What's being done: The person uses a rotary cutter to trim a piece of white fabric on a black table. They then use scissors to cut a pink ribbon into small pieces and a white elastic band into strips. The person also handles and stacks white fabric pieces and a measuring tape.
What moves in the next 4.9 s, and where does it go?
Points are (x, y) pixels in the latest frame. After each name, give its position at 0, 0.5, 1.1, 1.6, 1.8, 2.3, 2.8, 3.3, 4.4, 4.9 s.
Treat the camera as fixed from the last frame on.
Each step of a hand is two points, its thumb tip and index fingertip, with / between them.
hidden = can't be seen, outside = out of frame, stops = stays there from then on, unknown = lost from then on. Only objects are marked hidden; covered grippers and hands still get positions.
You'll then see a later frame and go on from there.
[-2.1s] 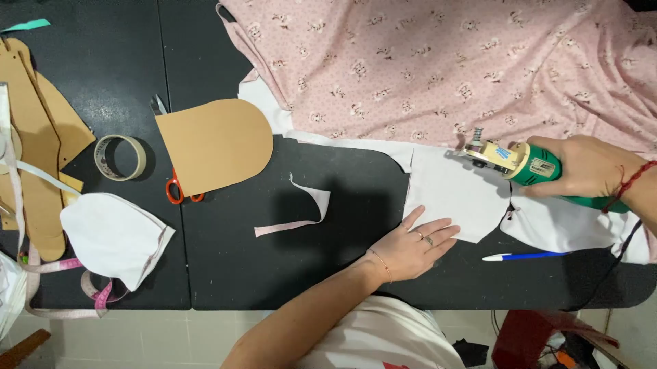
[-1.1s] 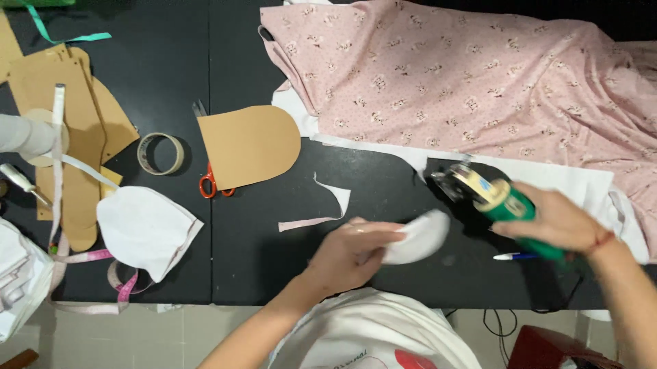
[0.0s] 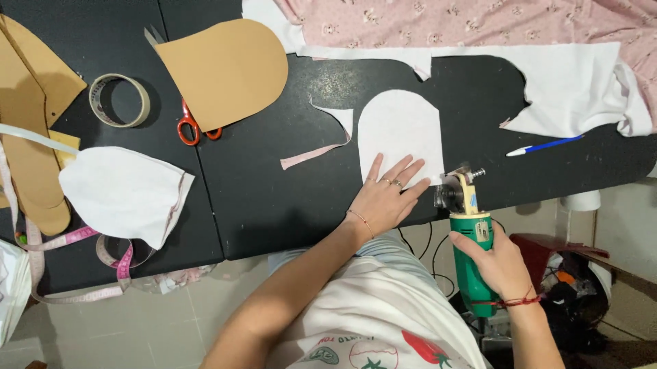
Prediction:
green electric rotary cutter: (472, 241) (474, 222) (475, 180) (479, 152) (481, 143) (495, 146) (490, 123) (479, 101) (551, 104) (552, 96)
long white fabric strip: (406, 53) (406, 53) (406, 53) (406, 53) (406, 53) (406, 53) (406, 53) (406, 53) (441, 69) (431, 107)
left hand: (417, 198)/(430, 180) (415, 199)/(428, 183) (415, 196)/(427, 181) (422, 199)/(436, 176) (429, 192)/(438, 174) (430, 189)/(436, 174) (431, 189)/(435, 174) (431, 188)/(436, 174) (429, 87)/(420, 88) (422, 130)/(416, 124)
right hand: (442, 234)/(475, 227) (456, 215)/(470, 205) (456, 177)/(469, 168) (458, 153)/(469, 144) (461, 148)/(473, 140) (474, 154)/(482, 135) (472, 138)/(478, 112) (462, 122)/(474, 102) (538, 99)/(547, 89) (537, 96)/(543, 88)

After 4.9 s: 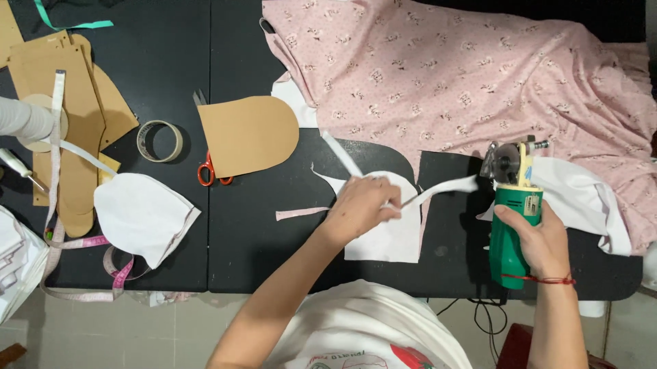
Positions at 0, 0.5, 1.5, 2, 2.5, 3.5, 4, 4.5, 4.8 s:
green electric rotary cutter: (516, 210) (482, 220) (417, 251) hidden hidden hidden hidden hidden hidden
arch-shaped white fabric piece: (385, 223) (385, 223) (385, 223) (382, 232) (380, 240) (164, 210) (171, 223) stops
curved pink and white fabric scrap: (333, 192) (333, 192) (206, 272) hidden hidden hidden hidden hidden hidden
long white fabric strip: (398, 204) (239, 212) (215, 287) (128, 331) (128, 322) hidden hidden hidden hidden
thin pink fabric offcut: (425, 210) (425, 210) (373, 212) hidden hidden hidden hidden hidden hidden
left hand: (399, 216)/(394, 210) (276, 215)/(271, 212) (206, 297)/(209, 289) (111, 341)/(107, 347) (132, 314)/(129, 314) (168, 318)/(166, 315) (183, 314)/(188, 309) (245, 310)/(244, 311) (264, 307)/(261, 305)
right hand: (501, 209)/(512, 200) (462, 231)/(507, 218) (365, 232)/(362, 233) unknown

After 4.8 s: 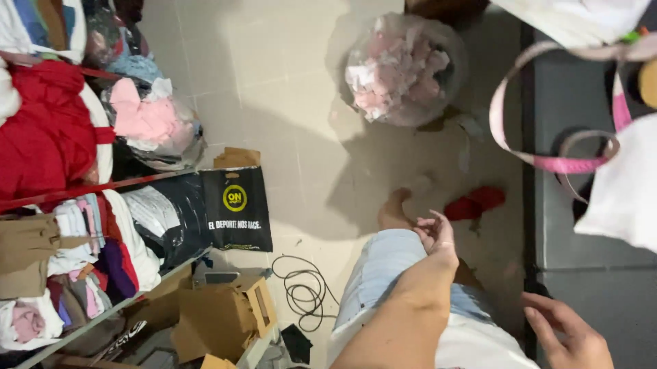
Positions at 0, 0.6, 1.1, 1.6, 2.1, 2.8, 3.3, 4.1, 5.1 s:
left hand: (415, 231)/(415, 226) (367, 258)/(368, 254) (326, 307)/(326, 302) (252, 333)/(255, 326) (246, 343)/(253, 336) (278, 356)/(264, 335) (282, 362)/(267, 345) (286, 351)/(271, 335) (296, 348)/(280, 327)
right hand: (527, 312)/(519, 304) outside outside outside outside (400, 352)/(399, 345) (393, 330)/(398, 318) (382, 327)/(391, 316) (386, 321)/(387, 322)

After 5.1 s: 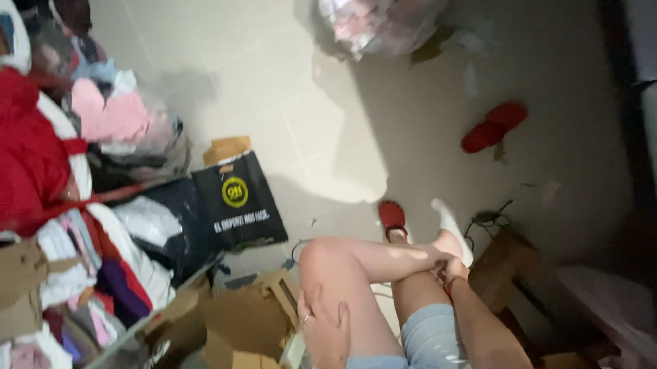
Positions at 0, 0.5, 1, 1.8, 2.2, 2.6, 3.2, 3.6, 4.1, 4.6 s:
left hand: (342, 304)/(317, 285) (393, 242)/(385, 216) outside outside unknown
right hand: (439, 259)/(439, 261) (466, 216)/(463, 215) outside outside outside outside outside outside outside outside

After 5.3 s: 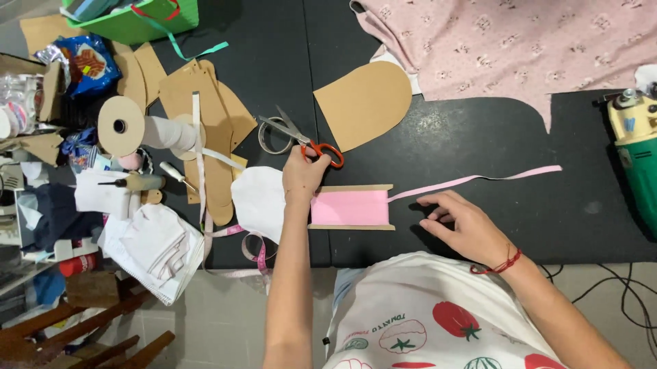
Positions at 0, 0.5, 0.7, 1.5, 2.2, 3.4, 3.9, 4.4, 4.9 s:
orange-handled scissors: (306, 144) (427, 192) (464, 201) (550, 255) (514, 221) (490, 221) (515, 236) (504, 222) (497, 218)
left hand: (328, 161)/(315, 159) (452, 207)/(447, 202) (477, 199)/(491, 217) (508, 180)/(508, 180) (478, 169)/(482, 172) (458, 190)/(462, 190) (491, 180)/(481, 178) (478, 188)/(479, 183) (477, 188)/(481, 183)
right hand: (427, 224)/(421, 201) (442, 218)/(430, 198) (472, 239)/(468, 222) (556, 286)/(540, 276) (515, 242)/(499, 237) (476, 241)/(477, 230) (514, 258)/(502, 252) (492, 242)/(492, 234) (485, 236)/(487, 231)

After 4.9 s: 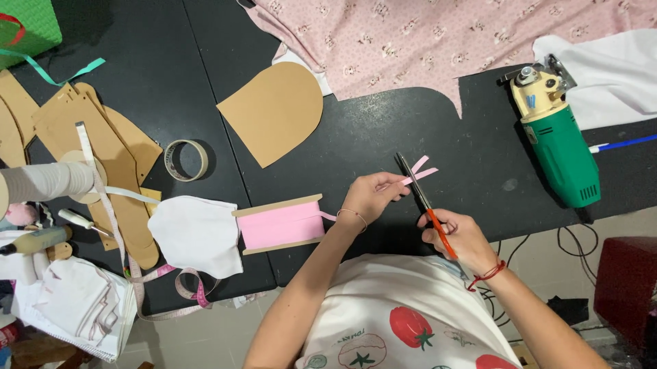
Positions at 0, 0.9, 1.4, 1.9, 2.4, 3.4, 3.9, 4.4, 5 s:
orange-handled scissors: (428, 209) (420, 214) (426, 211) (424, 210) (424, 207) (407, 210) (424, 212) (389, 210) (386, 201)
left hand: (402, 187)/(407, 179) (399, 196)/(388, 186) (389, 188)/(391, 183) (387, 184)/(390, 180) (387, 188)/(390, 184) (381, 194)/(369, 180) (370, 191)/(366, 187) (349, 183)/(333, 179) (345, 188)/(342, 177)
right hand: (417, 232)/(421, 224) (416, 246)/(417, 231) (419, 240)/(423, 227) (417, 235)/(418, 225) (418, 230)/(418, 220) (401, 237)/(403, 225) (414, 242)/(417, 232) (386, 236)/(387, 228) (380, 227)/(382, 217)

